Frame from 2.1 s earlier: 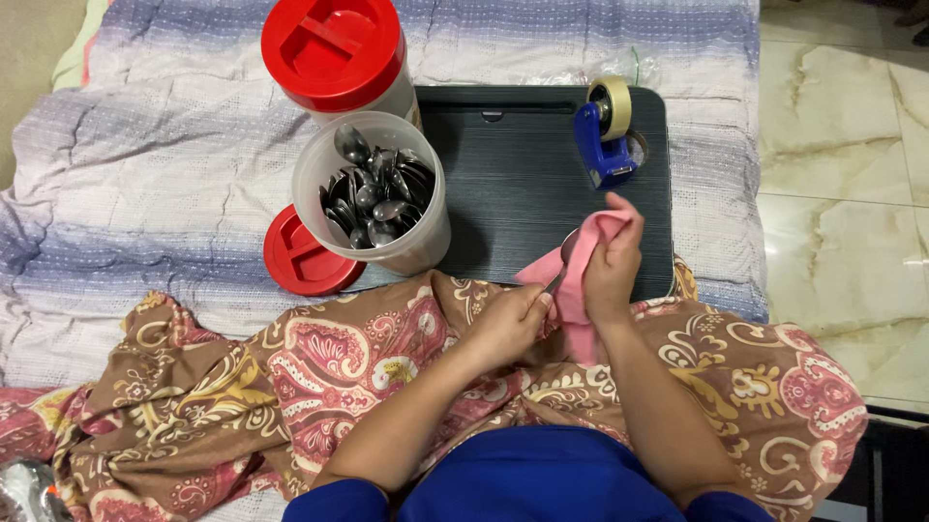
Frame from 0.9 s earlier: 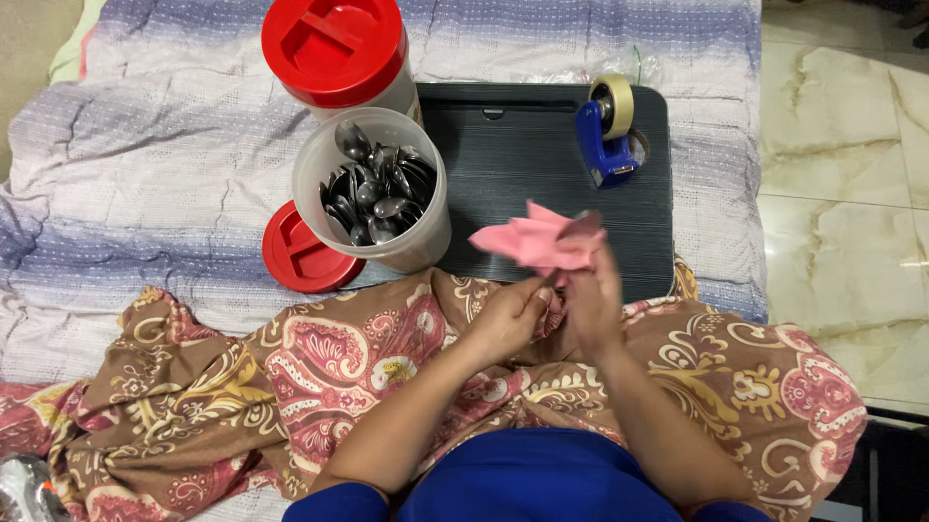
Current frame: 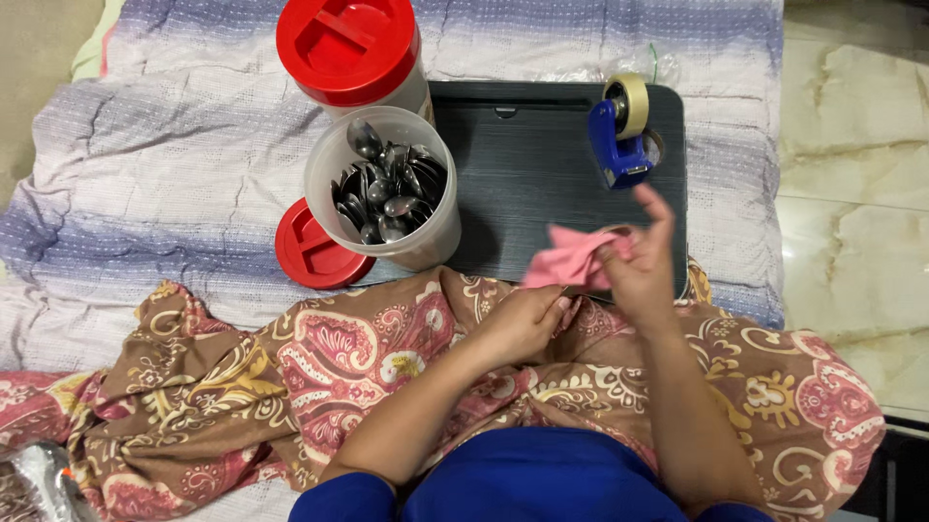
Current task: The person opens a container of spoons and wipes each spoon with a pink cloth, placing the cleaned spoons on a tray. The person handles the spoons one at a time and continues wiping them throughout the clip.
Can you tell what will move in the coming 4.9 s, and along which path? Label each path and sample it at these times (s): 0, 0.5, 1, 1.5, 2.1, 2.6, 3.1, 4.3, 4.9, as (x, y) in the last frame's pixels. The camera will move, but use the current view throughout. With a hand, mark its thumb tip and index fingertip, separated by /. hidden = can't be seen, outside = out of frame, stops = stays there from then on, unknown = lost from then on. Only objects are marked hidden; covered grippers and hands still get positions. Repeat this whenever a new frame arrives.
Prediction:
pink cloth: (576, 258) (561, 270) (551, 261) (552, 278) (579, 309) (603, 336) (540, 259) (578, 264) (576, 262)
metal spoon: (584, 278) (578, 270) (576, 263) (552, 271) (550, 268) (518, 260) hidden (579, 285) (581, 285)
left hand: (568, 303)/(562, 308) (562, 305)/(559, 308) (559, 291)/(561, 304) (529, 255)/(518, 236) (516, 235)/(511, 243) (468, 221)/(477, 225) (549, 270)/(549, 253) (565, 303)/(564, 301) (566, 301)/(565, 304)
right hand: (602, 241)/(638, 193) (583, 259)/(611, 200) (583, 255)/(584, 233) (554, 276)/(587, 217) (582, 305)/(593, 249) (619, 317)/(619, 301) (553, 274)/(559, 260) (597, 255)/(630, 211) (606, 246)/(637, 215)

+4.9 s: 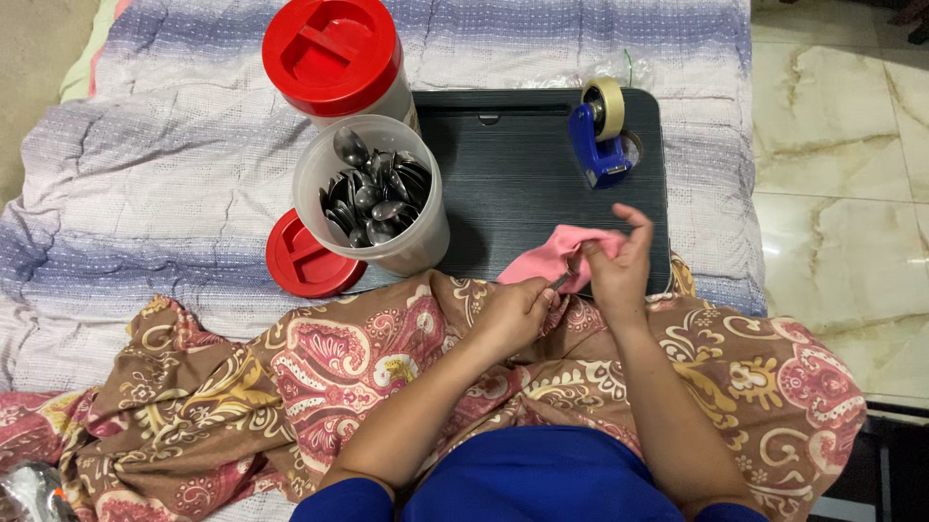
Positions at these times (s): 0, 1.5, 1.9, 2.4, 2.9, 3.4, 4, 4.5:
pink cloth: (560, 257) (611, 234) (542, 255) (590, 238) (567, 266) (544, 253) (542, 295) (526, 303)
metal spoon: (566, 277) (559, 271) (553, 251) (565, 277) (561, 283) (568, 268) (544, 276) (530, 283)
left hand: (552, 293)/(551, 297) (543, 289)/(546, 305) (541, 277)/(547, 285) (554, 293)/(550, 299) (548, 299)/(544, 303) (548, 292)/(546, 293) (519, 266)/(509, 245) (501, 248)/(491, 253)
right hand: (588, 239)/(616, 209) (650, 215)/(670, 212) (565, 264)/(571, 245) (597, 237)/(651, 204) (583, 262)/(604, 228) (575, 256)/(570, 236) (552, 284)/(569, 237) (535, 291)/(546, 233)

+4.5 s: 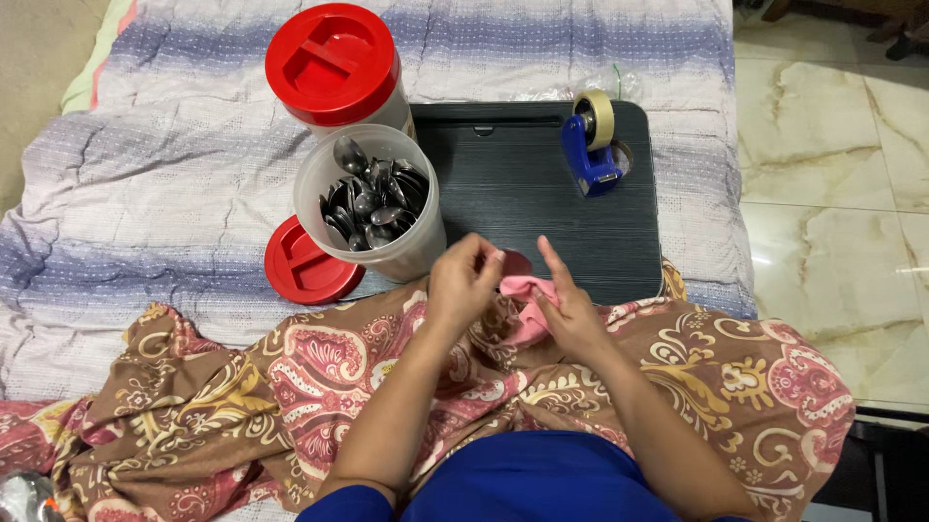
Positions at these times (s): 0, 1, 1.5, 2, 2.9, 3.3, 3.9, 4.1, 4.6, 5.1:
pink cloth: (525, 307) (517, 317) (576, 362) (550, 343) (618, 282) (552, 296) (592, 245) (582, 253) (578, 258) (606, 248)
metal spoon: (528, 287) (525, 288) (539, 292) (551, 299) (540, 297) (555, 349) (579, 296) (573, 296) stops
left hand: (500, 253)/(490, 258) (490, 255)/(478, 265) (495, 254)/(484, 266) (524, 269)/(511, 276) (495, 249)/(487, 255) (530, 278)/(519, 277) (578, 318)/(572, 307) (564, 307)/(565, 319) (557, 314)/(553, 320) (545, 316)/(545, 318)
right hand: (533, 295)/(543, 239) (538, 298)/(532, 257) (565, 316)/(558, 281) (545, 291)/(545, 254) (655, 270)/(665, 252) (542, 309)/(546, 280) (590, 260)/(607, 259) (588, 266)/(604, 263) (584, 265)/(600, 263) (598, 265)/(597, 264)

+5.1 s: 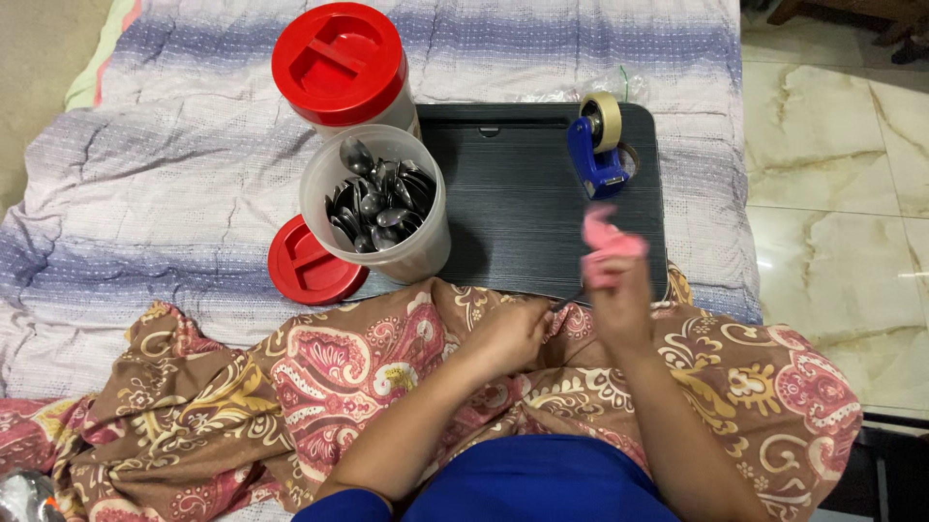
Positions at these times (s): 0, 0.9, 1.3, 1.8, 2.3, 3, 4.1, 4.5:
pink cloth: (610, 246) (621, 240) (553, 262) (565, 262) (538, 286) (592, 292) (570, 266) (577, 282)
metal spoon: (573, 297) (577, 281) (565, 254) (583, 238) (520, 268) (489, 256) (534, 273) (553, 281)
left hand: (547, 314)/(547, 316) (558, 298)/(552, 302) (548, 289)/(553, 290) (562, 291)/(563, 299) (522, 264)/(527, 265) (484, 240)/(498, 264) (552, 295)/(555, 301) (545, 287)/(550, 309)
right hand: (602, 264)/(601, 263) (645, 242)/(654, 241) (573, 262)/(586, 262) (587, 255)/(601, 254) (537, 296)/(544, 292) (589, 296)/(589, 282) (560, 272)/(571, 265) (578, 274)/(589, 257)

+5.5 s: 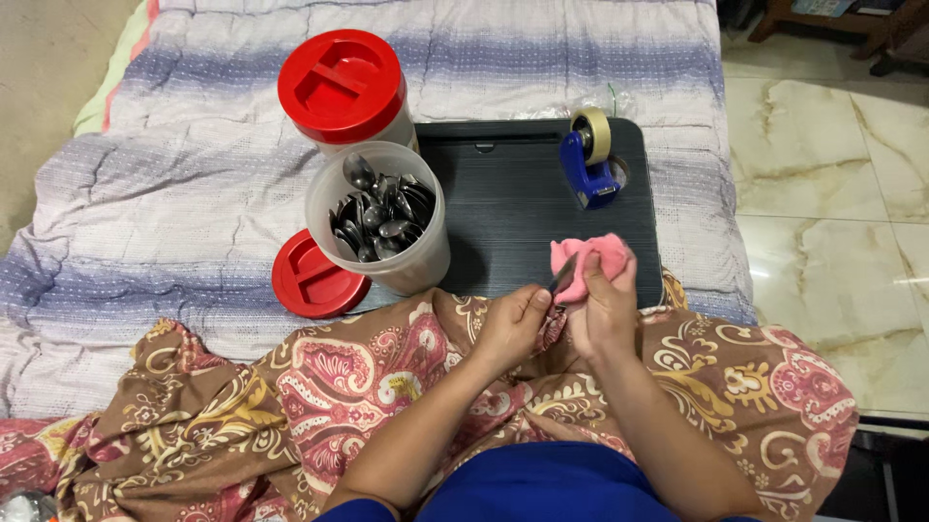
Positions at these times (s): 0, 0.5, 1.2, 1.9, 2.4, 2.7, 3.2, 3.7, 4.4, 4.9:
pink cloth: (589, 264) (572, 290) (564, 287) (560, 279) (591, 269) (570, 270) (597, 256) (605, 243) (611, 242) (617, 233)
metal spoon: (553, 291) (549, 286) (550, 286) (545, 279) (553, 289) (553, 273) (532, 274) (575, 291) stops
left hand: (547, 290)/(547, 310) (539, 296)/(543, 315) (537, 290)/(536, 306) (536, 287)/(539, 298) (546, 290)/(545, 302) (542, 284)/(541, 299) (534, 276)/(531, 287) (563, 312)/(567, 312) (555, 315)/(548, 325) (549, 318)/(541, 329)
right hand: (595, 253)/(607, 236) (550, 300)/(580, 233) (551, 289)/(574, 248) (551, 280)/(575, 255) (589, 263)/(594, 249) (555, 271)/(595, 233) (606, 257)/(609, 228) (605, 236)/(644, 203) (602, 241)/(641, 216) (607, 229)/(637, 205)

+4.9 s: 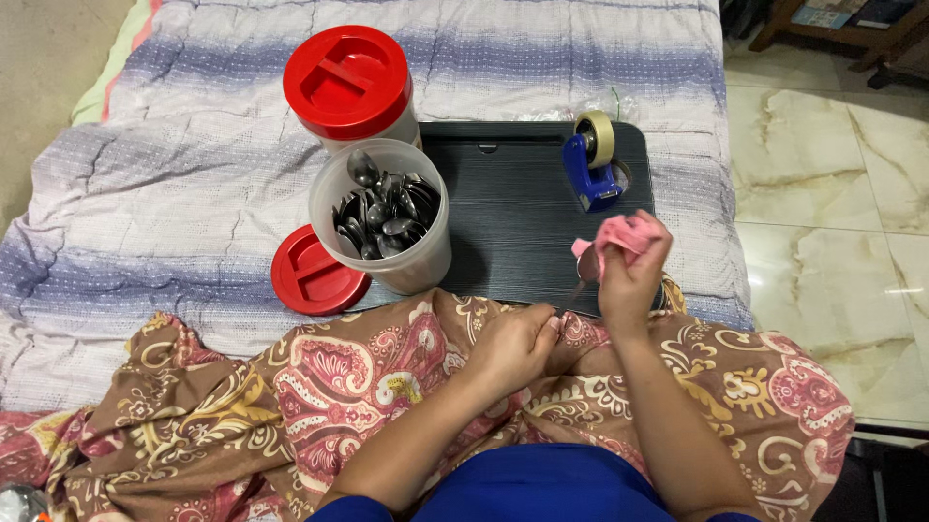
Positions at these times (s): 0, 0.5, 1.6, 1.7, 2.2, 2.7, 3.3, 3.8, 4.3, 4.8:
pink cloth: (621, 239) (617, 235) (592, 272) (618, 272) (552, 305) (540, 298) (536, 299) (566, 283) (527, 309) (577, 329)
metal spoon: (578, 290) (571, 295) (590, 269) (608, 280) (527, 297) (530, 289) (531, 300) (532, 295) (523, 300) (511, 295)
left hand: (552, 322)/(544, 334) (544, 330)/(541, 330) (566, 320)/(567, 316) (573, 334)/(581, 320) (538, 297)/(528, 280) (517, 287)/(511, 290) (521, 287)/(510, 294) (495, 261)/(490, 268) (507, 273)/(499, 282) (464, 251)/(462, 265)
right hand: (612, 236)/(643, 212) (610, 232)/(632, 216) (604, 276)/(607, 268) (621, 273)/(634, 257) (551, 310)/(557, 283) (542, 303)/(544, 281) (533, 312)/(535, 277) (557, 290)/(549, 280) (529, 323)/(521, 289) (572, 346)/(565, 323)

